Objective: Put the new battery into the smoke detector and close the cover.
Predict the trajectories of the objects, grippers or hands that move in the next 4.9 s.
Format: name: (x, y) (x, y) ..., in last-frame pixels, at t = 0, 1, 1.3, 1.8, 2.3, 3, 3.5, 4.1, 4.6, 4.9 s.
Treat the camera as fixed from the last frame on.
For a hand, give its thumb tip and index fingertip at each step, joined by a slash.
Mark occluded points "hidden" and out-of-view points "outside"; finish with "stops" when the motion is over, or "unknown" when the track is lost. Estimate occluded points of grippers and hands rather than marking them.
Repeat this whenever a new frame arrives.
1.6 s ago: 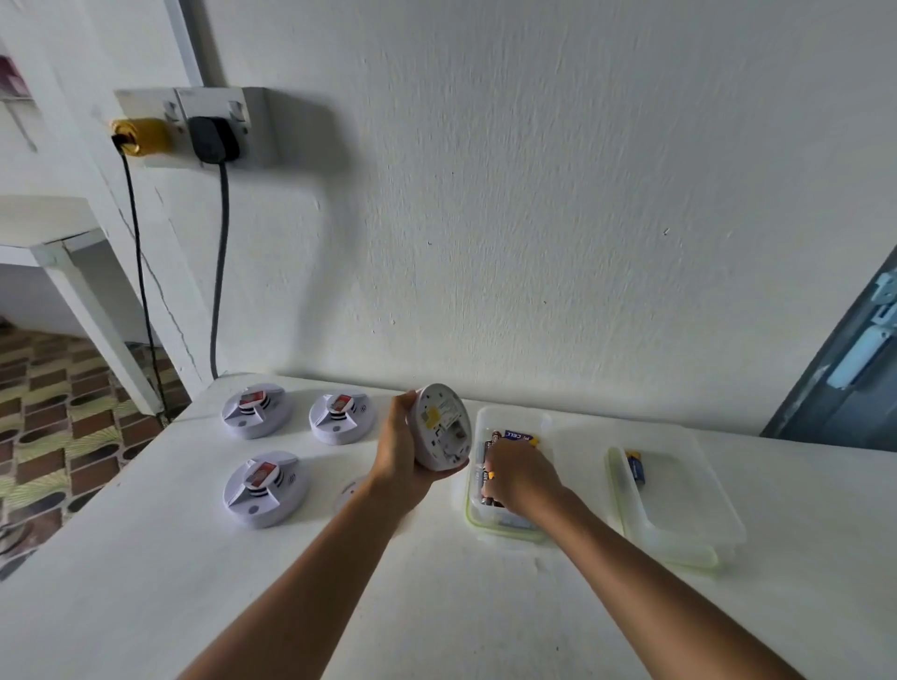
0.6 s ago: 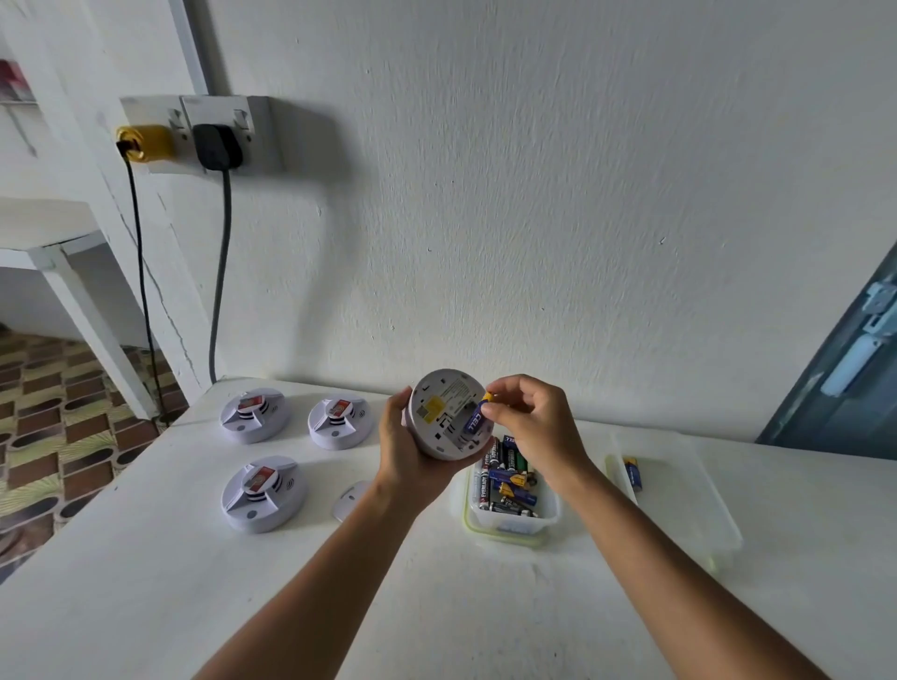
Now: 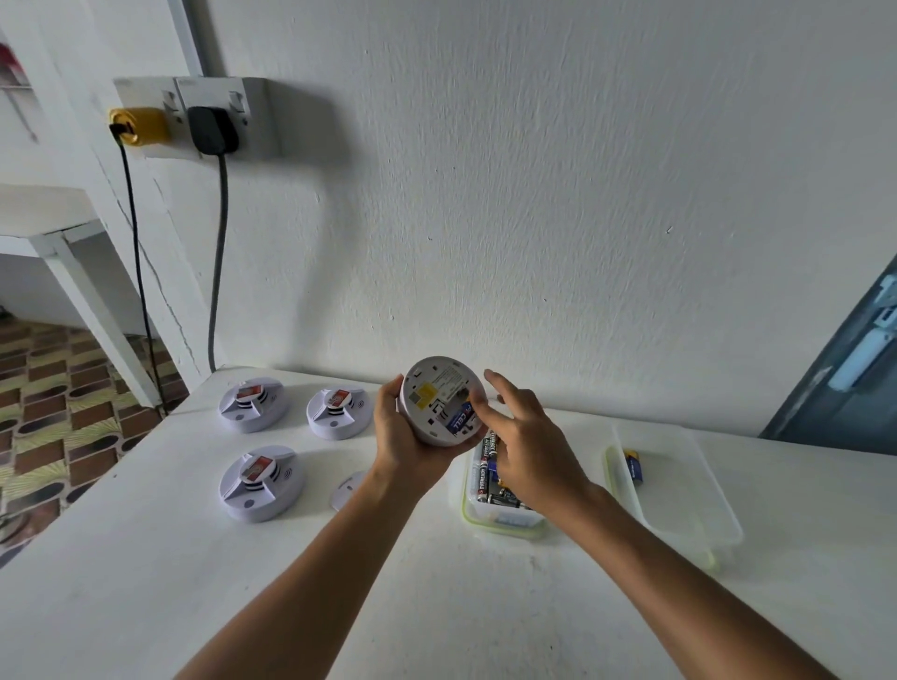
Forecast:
white round smoke detector: (443, 401) (439, 414) (441, 413) (449, 411) (451, 409) (457, 401) (451, 403) (429, 410) (308, 448) (274, 486)
blue and yellow battery: (461, 416) (453, 428) (455, 429) (462, 430) (463, 429) (466, 427) (458, 429) (435, 437) (329, 462) (297, 497)
blue and yellow battery: hidden (496, 436) (503, 424) (465, 415) (464, 414) (456, 416) (449, 417) (437, 420) (321, 452) (289, 487)
left hand: (413, 380)/(457, 372) (411, 388)/(446, 386) (414, 387)/(450, 385) (424, 383)/(470, 390) (425, 382)/(464, 388) (429, 368)/(480, 377) (425, 370)/(474, 380) (406, 379)/(452, 386) (276, 425)/(321, 419) (246, 462)/(286, 453)
right hand: (508, 436)/(474, 389) (505, 455)/(486, 419) (504, 440)/(493, 413) (470, 415)/(463, 411) (453, 428)/(472, 408) (463, 399)/(464, 380) (461, 415)/(458, 387) (445, 430)/(440, 396) (377, 455)/(371, 449) (345, 514)/(358, 487)

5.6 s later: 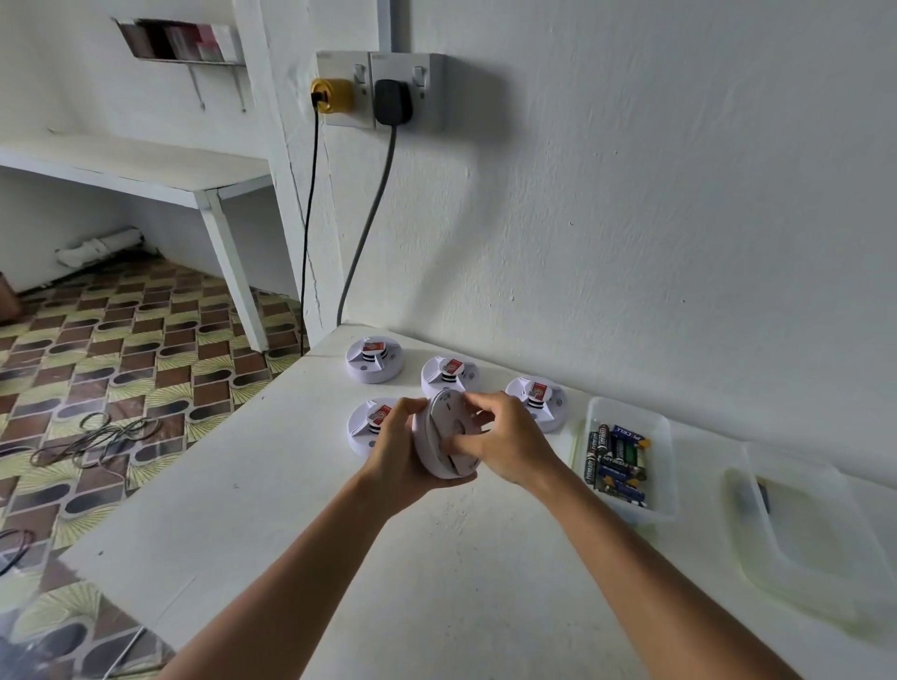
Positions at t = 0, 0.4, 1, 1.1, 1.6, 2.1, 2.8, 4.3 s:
white round smoke detector: (442, 436) (450, 439) (460, 438) (468, 451) (475, 475) stops
left hand: (431, 408)/(471, 410) (439, 408)/(473, 412) (479, 416)/(471, 397) (497, 440)/(469, 393) (453, 478)/(455, 456) (441, 479)/(448, 452) stops
right hand: (441, 443)/(444, 405) (443, 434)/(449, 416) (484, 416)/(465, 426) (500, 419)/(464, 437) (495, 498)/(489, 439) (473, 520)/(492, 450) (476, 520)/(492, 452) (507, 512)/(493, 452)

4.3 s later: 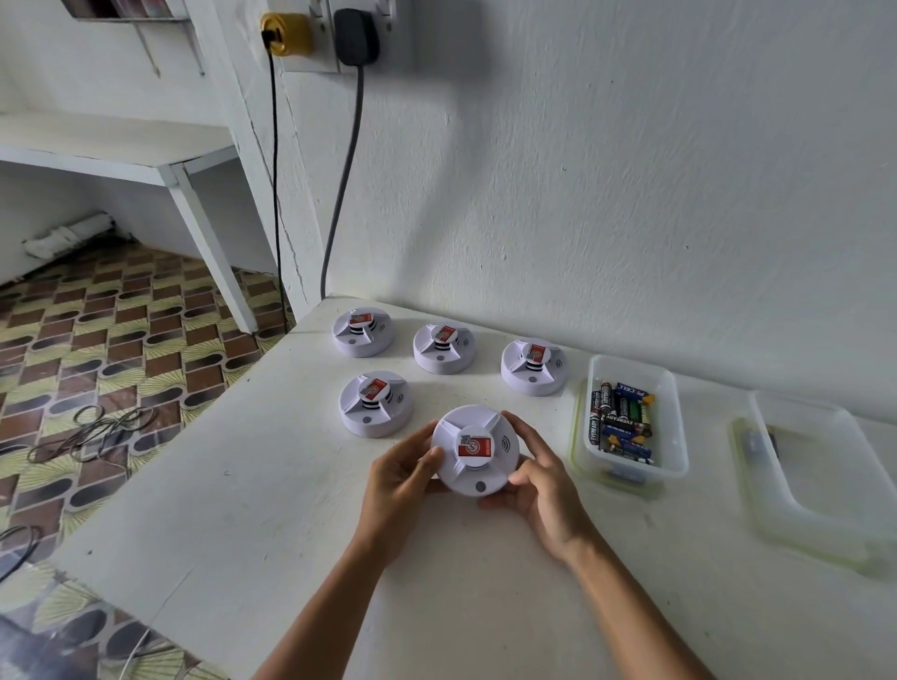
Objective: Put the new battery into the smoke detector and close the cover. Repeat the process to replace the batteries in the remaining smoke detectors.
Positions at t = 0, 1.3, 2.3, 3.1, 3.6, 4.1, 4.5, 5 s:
white round smoke detector: (475, 450) (475, 449) (475, 448) (475, 450) (473, 449) (473, 440) (469, 410) (468, 422)
white round smoke detector: (376, 402) (376, 402) (376, 402) (376, 402) (376, 402) (376, 402) (376, 402) (406, 413)
left hand: (437, 450)/(443, 423) (436, 450)/(442, 423) (436, 449)/(441, 423) (439, 446)/(445, 422) (438, 447)/(446, 424) (440, 431)/(451, 419) (422, 374)/(427, 355) (398, 432)/(407, 379)
right hand: (511, 480)/(493, 419) (505, 475)/(492, 419) (503, 476)/(492, 419) (503, 474)/(491, 419) (500, 470)/(493, 420) (468, 466)/(495, 411) (445, 439)/(476, 384) (438, 448)/(487, 393)

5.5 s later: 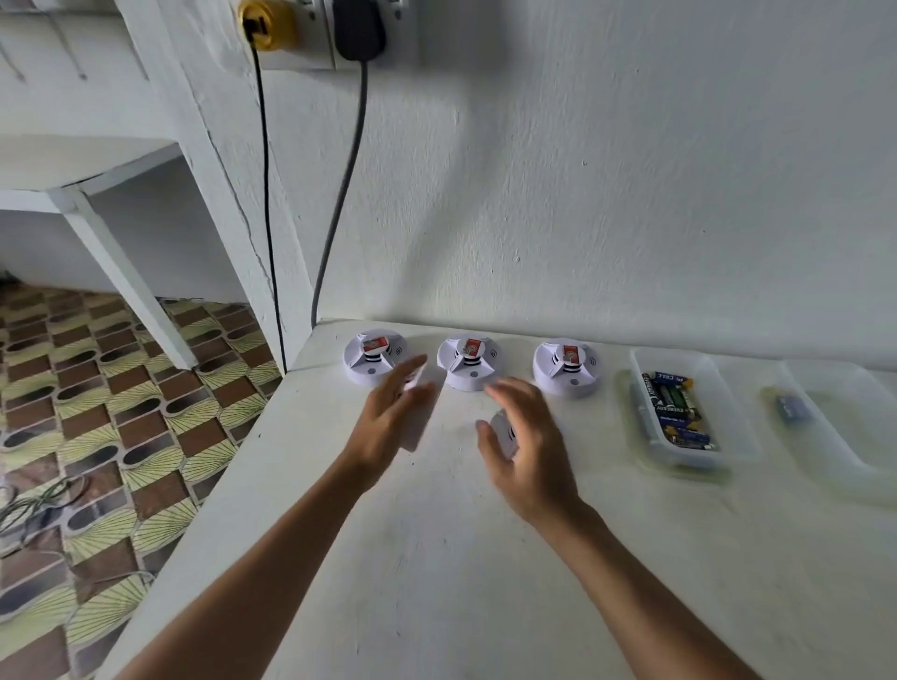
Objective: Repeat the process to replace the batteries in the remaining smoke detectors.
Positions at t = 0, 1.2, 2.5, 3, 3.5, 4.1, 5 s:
white round smoke detector: (419, 407) (326, 380) (790, 360) (793, 353) (766, 348) (713, 345) (700, 349)
white cover plate: hidden (392, 429) (397, 449) stops
black and silver battery: hidden (335, 399) outside (878, 376) (842, 399) (831, 404) (817, 410)
black and silver battery: hidden (328, 386) outside hidden hidden (873, 343) outside
left hand: (437, 385)/(442, 374) (292, 350)/(325, 345) (882, 328)/outside outside outside/(891, 323) (787, 311)/(822, 316) (778, 308)/(804, 317)
right hand: (481, 418)/(486, 386) (381, 457)/(410, 430) outside (879, 375)/(893, 370) (851, 380)/(843, 374) (837, 349)/(835, 343) (855, 329)/(844, 332)

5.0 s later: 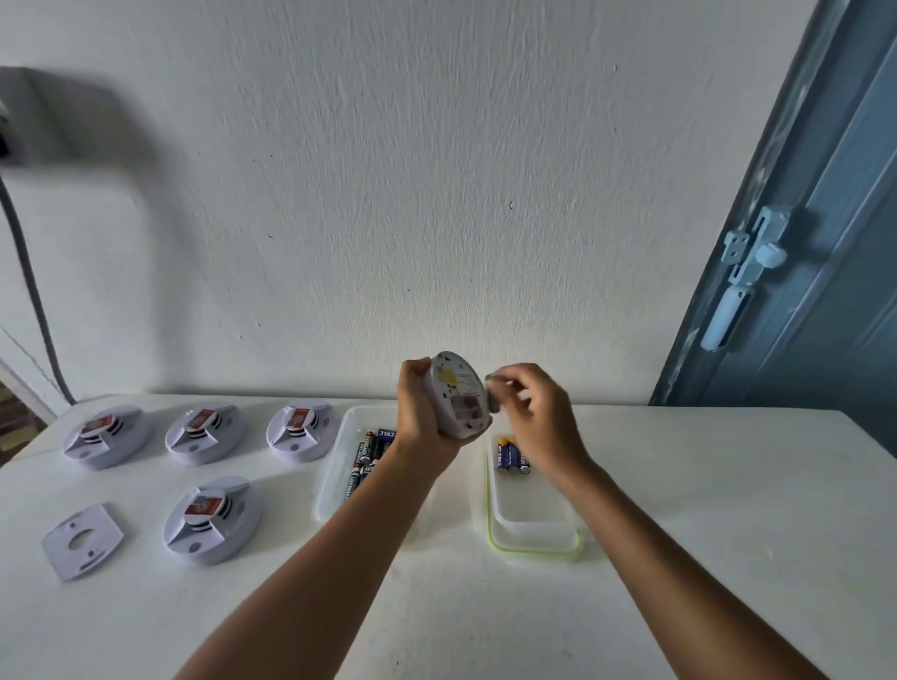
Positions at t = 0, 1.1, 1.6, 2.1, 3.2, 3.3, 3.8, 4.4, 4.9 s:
white round smoke detector: (457, 397) (364, 396) (298, 419) (282, 411) (285, 395) (284, 394) (287, 404) (286, 420) (283, 417)
black and silver battery: (492, 395) hidden (517, 457) stops
black battery with white lettering: hidden hidden hidden (341, 409) (296, 415) (295, 416) (299, 425) (300, 438) (296, 437)
left hand: (436, 364)/(473, 369) (342, 366)/(378, 367) (273, 389)/(307, 386) (252, 385)/(297, 377) (239, 375)/(306, 361) (237, 375)/(304, 360) (256, 382)/(294, 374) (256, 397)/(292, 387) (252, 395)/(291, 384)
right hand: (490, 381)/(489, 384) (442, 419)/(427, 413) (385, 461)/(375, 454) (352, 427)/(336, 407) (325, 405)/(317, 390) (325, 407)/(318, 385) (362, 424)/(336, 390) (371, 455)/(374, 449) (375, 407)/(354, 403)

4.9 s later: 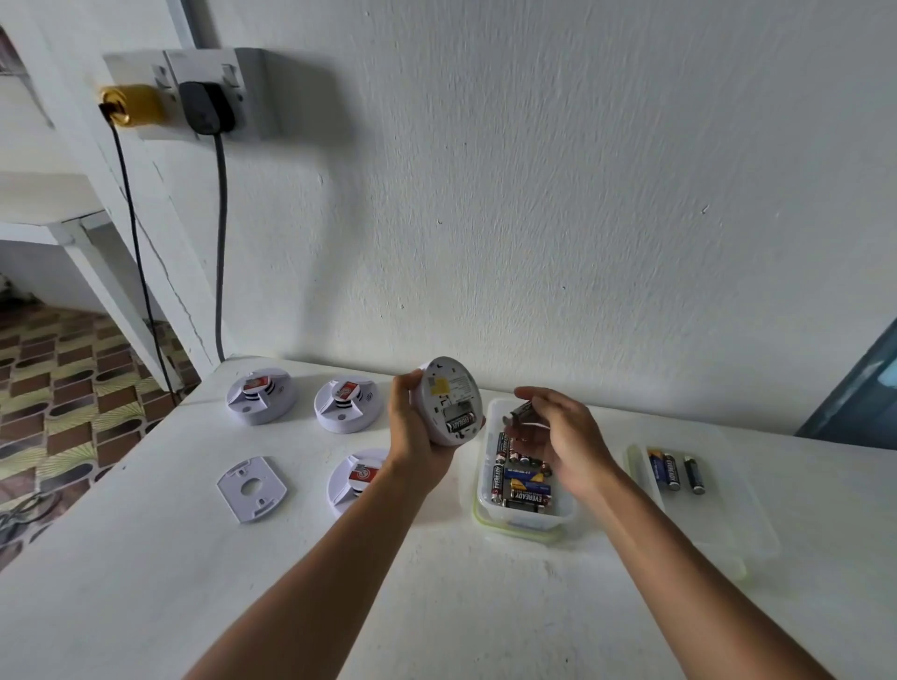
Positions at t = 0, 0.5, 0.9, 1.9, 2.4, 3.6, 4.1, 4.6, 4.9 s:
white round smoke detector: (448, 401) (462, 402) (468, 394) (481, 385) (486, 396) (133, 491) (139, 491) (141, 492) (132, 493)
white cover plate: (251, 489) (251, 489) (251, 489) (251, 489) (251, 489) (234, 482) (166, 475) (165, 485) (164, 488)
black battery with white lettering: (460, 422) (473, 426) (476, 422) (485, 413) (487, 426) (147, 508) (147, 511) hidden hidden
black battery with white lettering: (520, 412) (474, 410) (476, 403) (476, 399) (487, 410) (143, 496) (141, 502) hidden hidden
left hand: (424, 375)/(456, 370) (441, 372)/(476, 380) (453, 365)/(479, 374) (443, 353)/(502, 355) (449, 363)/(511, 370) (89, 475)/(178, 457) (101, 468)/(181, 450) (108, 470)/(180, 451) (106, 473)/(181, 454)
right hand: (535, 403)/(513, 395) (475, 427)/(474, 401) (471, 416)/(472, 406) (487, 388)/(513, 354) (478, 403)/(515, 367) (234, 498)/(252, 477) (141, 496)/(170, 445) (122, 490)/(169, 455) (127, 473)/(180, 470)

